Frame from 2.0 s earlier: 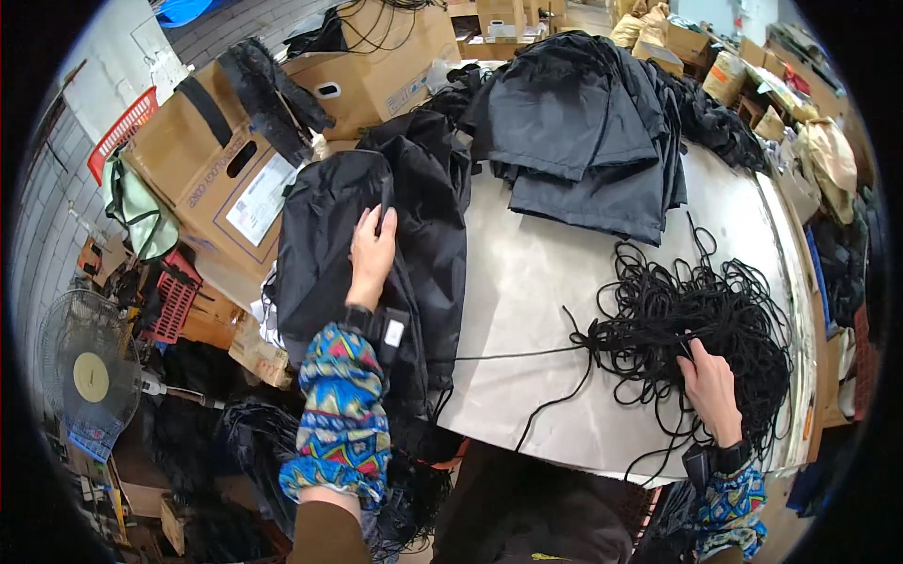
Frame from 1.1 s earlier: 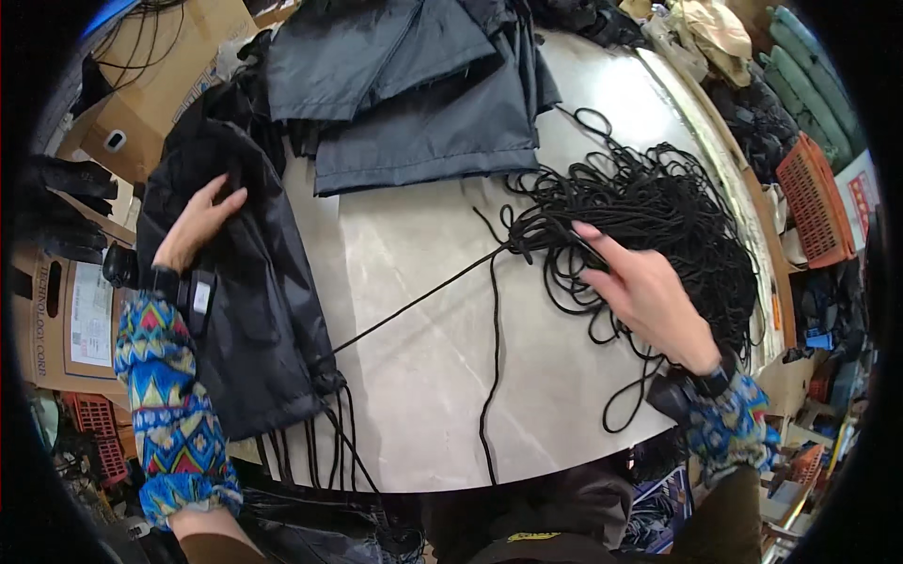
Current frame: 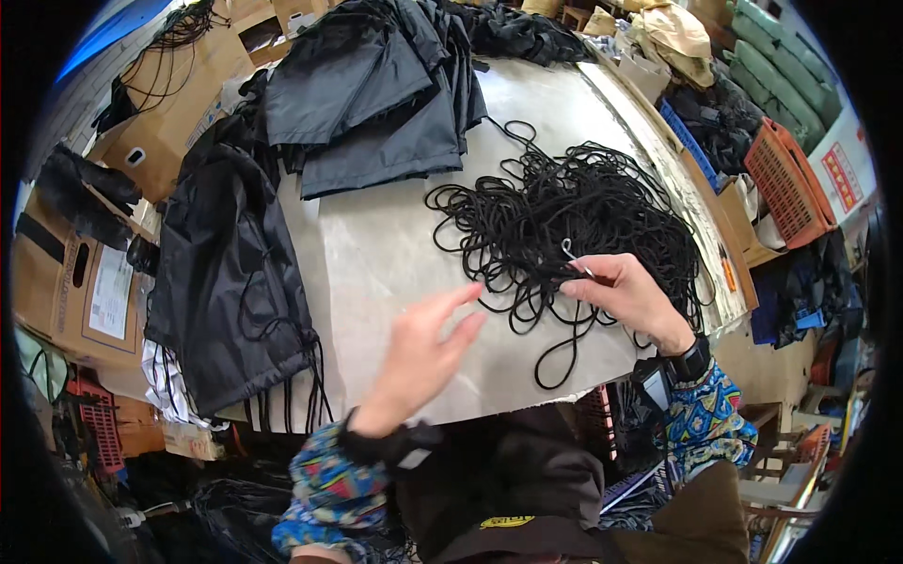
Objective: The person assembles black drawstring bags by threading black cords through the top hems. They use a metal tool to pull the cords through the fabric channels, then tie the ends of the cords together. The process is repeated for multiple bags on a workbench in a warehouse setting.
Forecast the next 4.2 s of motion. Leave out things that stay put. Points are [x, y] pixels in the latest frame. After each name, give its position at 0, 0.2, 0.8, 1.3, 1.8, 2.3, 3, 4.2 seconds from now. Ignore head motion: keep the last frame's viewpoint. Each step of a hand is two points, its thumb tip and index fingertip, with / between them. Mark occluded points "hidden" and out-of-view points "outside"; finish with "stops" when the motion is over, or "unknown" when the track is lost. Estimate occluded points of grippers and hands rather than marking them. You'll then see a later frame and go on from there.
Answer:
metal threading tool: [590, 276] [600, 285] hidden hidden hidden hidden hidden [608, 366]
pile of black cords: [571, 228] [571, 228] [571, 228] [571, 228] [589, 257] [578, 202] [546, 173] [582, 169]
left hand: [484, 323]/[475, 288] [550, 318]/[547, 308] [536, 337]/[541, 335] [437, 326]/[439, 330] [566, 397]/[595, 368] [529, 82]/[516, 83] [576, 120]/[548, 123] [589, 413]/[598, 392]
right hand: [569, 289]/[566, 285] [575, 291]/[566, 291] [583, 346]/[572, 331] [606, 373]/[601, 367] [632, 337]/[630, 316] [662, 301]/[657, 283] [696, 337]/[685, 334] [616, 350]/[598, 365]

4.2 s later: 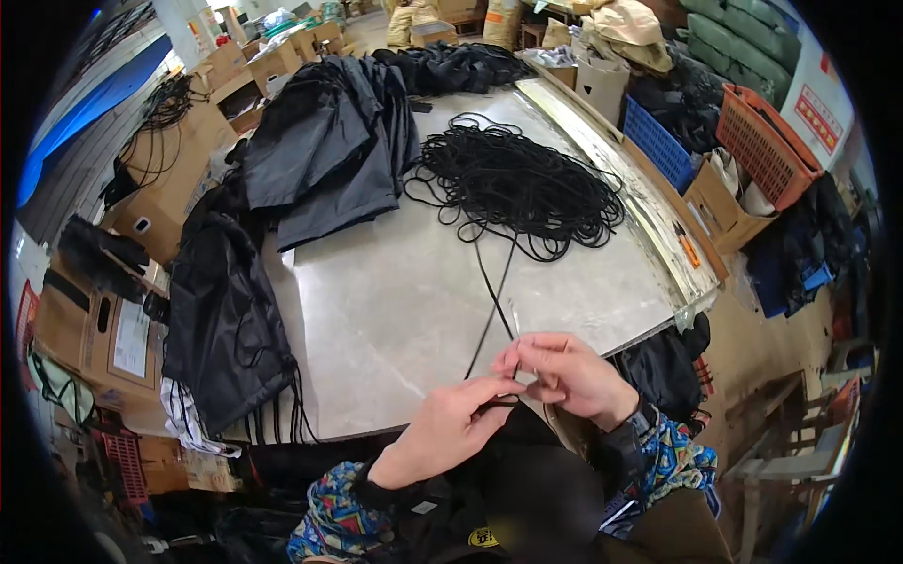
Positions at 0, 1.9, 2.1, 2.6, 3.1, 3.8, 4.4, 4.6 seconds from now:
metal threading tool: [525, 360] [475, 429] [473, 439] [477, 438] [523, 477] [627, 324] [608, 318] [603, 316]
black cord: [497, 310] [544, 352] [542, 348] [539, 351] [444, 392] [518, 354] [516, 346] [519, 346]
left hand: [510, 406]/[519, 386] [424, 422]/[434, 411] [430, 426]/[438, 419] [433, 432]/[446, 420] [407, 325]/[412, 327] [329, 185]/[316, 145] [337, 187]/[342, 153] [399, 137]/[347, 120]
right hand: [531, 344]/[515, 360] [476, 440]/[458, 435] [476, 445]/[457, 451] [474, 445]/[459, 453] [519, 480]/[513, 480] [630, 321]/[625, 349] [612, 312]/[607, 337] [605, 311]/[600, 337]

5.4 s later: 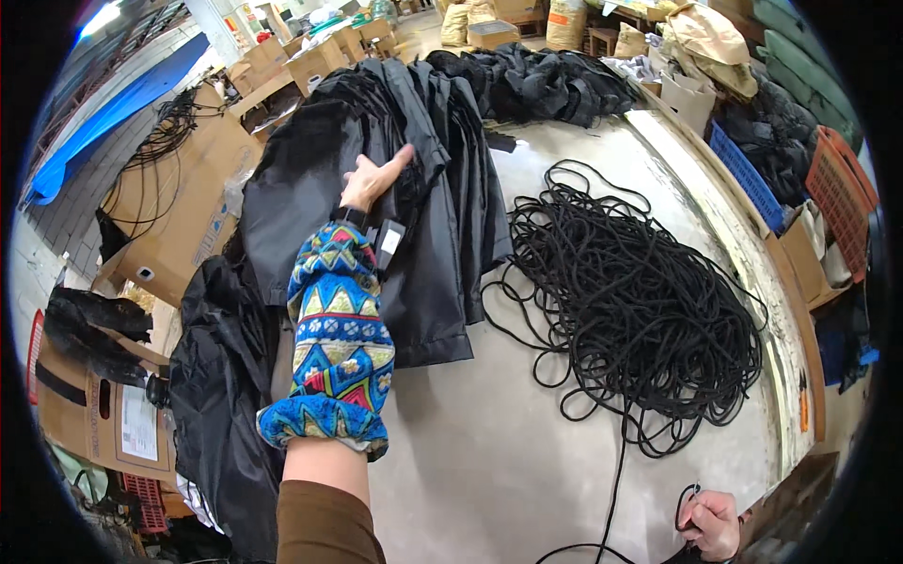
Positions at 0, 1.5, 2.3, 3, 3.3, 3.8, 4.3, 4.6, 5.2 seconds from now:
metal threading tool: [694, 508] [673, 497] [640, 512] [631, 515] [626, 516] [619, 519] hidden hidden hidden
stack of black bags: [416, 211] [387, 158] [439, 272] stops
black fabric bag: [296, 190] [296, 190] [296, 190] [299, 156] [159, 131] [411, 215] [358, 243] [357, 252] [329, 325]
black fabric bag: hidden hidden hidden hidden [249, 183] [249, 183] [249, 183] [249, 183] [294, 166]
black cord: [604, 543] [599, 537] outside [640, 519] outside [571, 561] [628, 510] [636, 510] [637, 523]
left hand: [407, 151]/[359, 161] [362, 235]/[358, 227] [443, 321]/[444, 238] [249, 184]/[250, 184] [91, 64]/[103, 47] [302, 278]/[295, 274] [450, 213]/[428, 186] [455, 208]/[454, 185] [264, 171]/[266, 173]
right hand: [696, 504]/[685, 521] [678, 501]/[660, 513] [641, 517]/[635, 520] [632, 543]/[628, 531] [627, 532]/[624, 520] [622, 524]/[618, 520] [626, 530]/[624, 520] [636, 531]/[633, 519] [634, 543]/[629, 531]

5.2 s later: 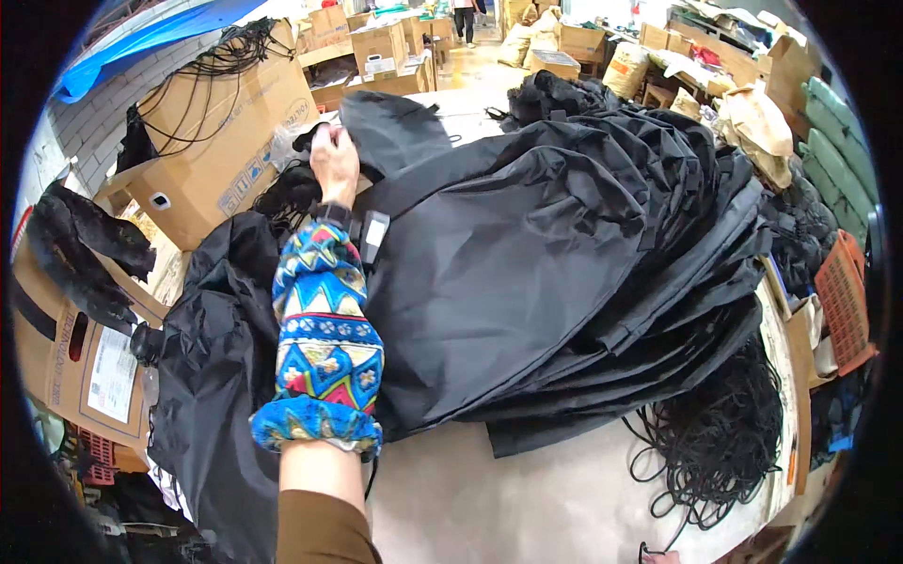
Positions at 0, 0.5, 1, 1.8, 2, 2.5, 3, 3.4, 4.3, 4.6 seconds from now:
metal threading tool: hidden [643, 549] outside outside outside outside outside outside outside outside
stack of black bags: [621, 303] [621, 303] [621, 303] [666, 284] [632, 237] [640, 355] stops
black fabric bag: [395, 130] [414, 46] [599, 556] [641, 484] [641, 484] [641, 484] [624, 512] [631, 511] [643, 538] [643, 540]
black cord: [656, 547] outside outside outside outside outside outside outside outside outside
right hand: outside/[650, 554] [650, 549]/[648, 543] outside outside outside outside outside outside outside outside

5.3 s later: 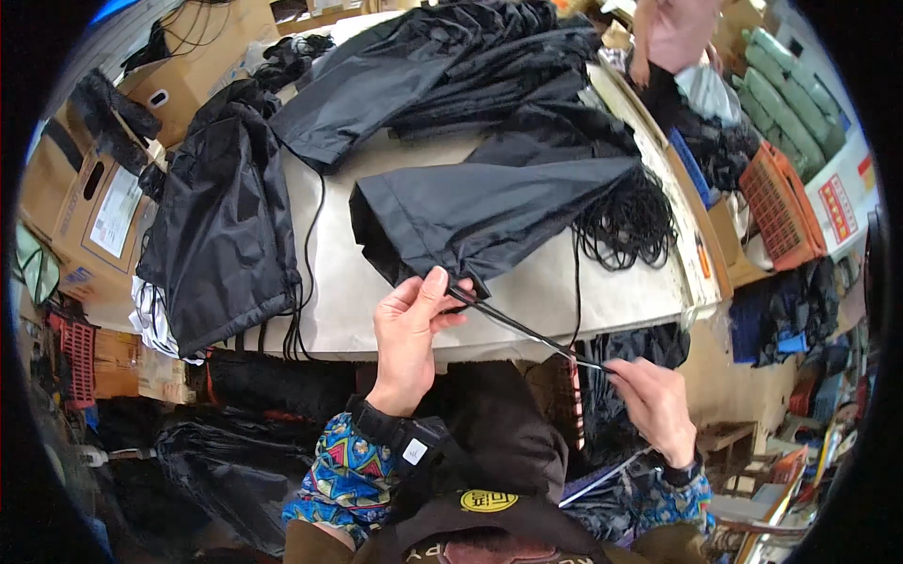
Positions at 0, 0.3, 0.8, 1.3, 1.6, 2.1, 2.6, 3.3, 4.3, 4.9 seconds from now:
metal threading tool: [578, 361] [573, 352] [567, 345] [734, 272] [752, 365] [599, 327] [539, 337] [573, 395] [529, 361] [540, 361]
black fabric bag: [487, 204] [546, 226] [566, 210] [584, 177] [497, 183] [510, 205] [499, 202] [510, 209] [470, 196] [533, 212]
black cord: [564, 338] [566, 336] [569, 331] [572, 325] [640, 340] [563, 356] [532, 328] [531, 347] [501, 343] [585, 279]
left hand: [454, 277]/[467, 286] [522, 301]/[524, 328] [561, 321]/[556, 331] [501, 303]/[528, 282] [401, 273]/[417, 260] [467, 331]/[469, 315] [522, 335]/[518, 339] [505, 325]/[516, 330] [425, 283]/[439, 304] [516, 314]/[521, 316]
right hand: [609, 381]/[607, 360] [590, 372]/[585, 353] [584, 347]/[582, 339] [729, 277]/[713, 243] [786, 365]/[781, 363] [605, 333]/[590, 332] [529, 350]/[526, 350] [542, 376]/[547, 365] [578, 390]/[574, 378] [543, 369]/[537, 362]

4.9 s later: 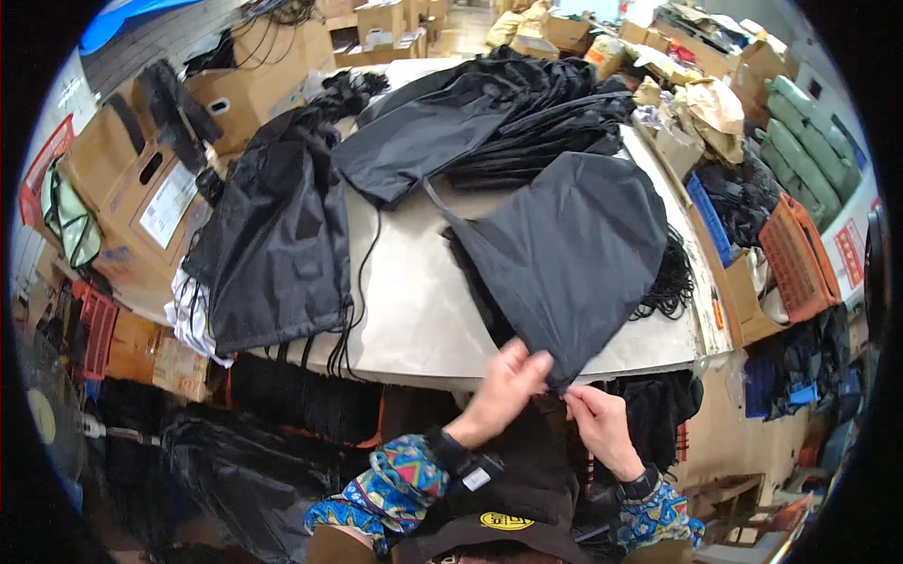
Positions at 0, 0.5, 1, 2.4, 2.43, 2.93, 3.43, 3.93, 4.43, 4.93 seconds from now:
metal threading tool: [562, 395] [682, 261] hidden hidden hidden [606, 407] [627, 382] [648, 361] [649, 428] [657, 362]
black fabric bag: [564, 261] [637, 255] [589, 259] [564, 287] [564, 287] [561, 279] [537, 253] [504, 223] [524, 267] [524, 267]
black cord: [613, 328] [733, 238] [746, 314] [430, 303] [429, 301] [452, 340] [389, 307] [401, 313] stops
black cord: hidden hidden hidden hidden hidden hidden hidden [621, 314] [619, 354] [646, 330]
left hand: [544, 350]/[548, 353] [567, 372]/[555, 372] [483, 311]/[503, 317] [367, 285]/[364, 293] [354, 284]/[349, 288] [433, 294]/[441, 273] [284, 296]/[287, 262] [456, 320]/[476, 297] [587, 411]/[582, 403] [455, 387]/[462, 373]
right hand: [564, 402]/[559, 395] [704, 251]/[685, 238] [849, 332]/[847, 318] [684, 348]/[683, 341] [672, 350]/[671, 343] [581, 396]/[585, 373] [606, 358]/[606, 342] [620, 331]/[628, 329] [619, 403]/[623, 393] [642, 352]/[645, 348]

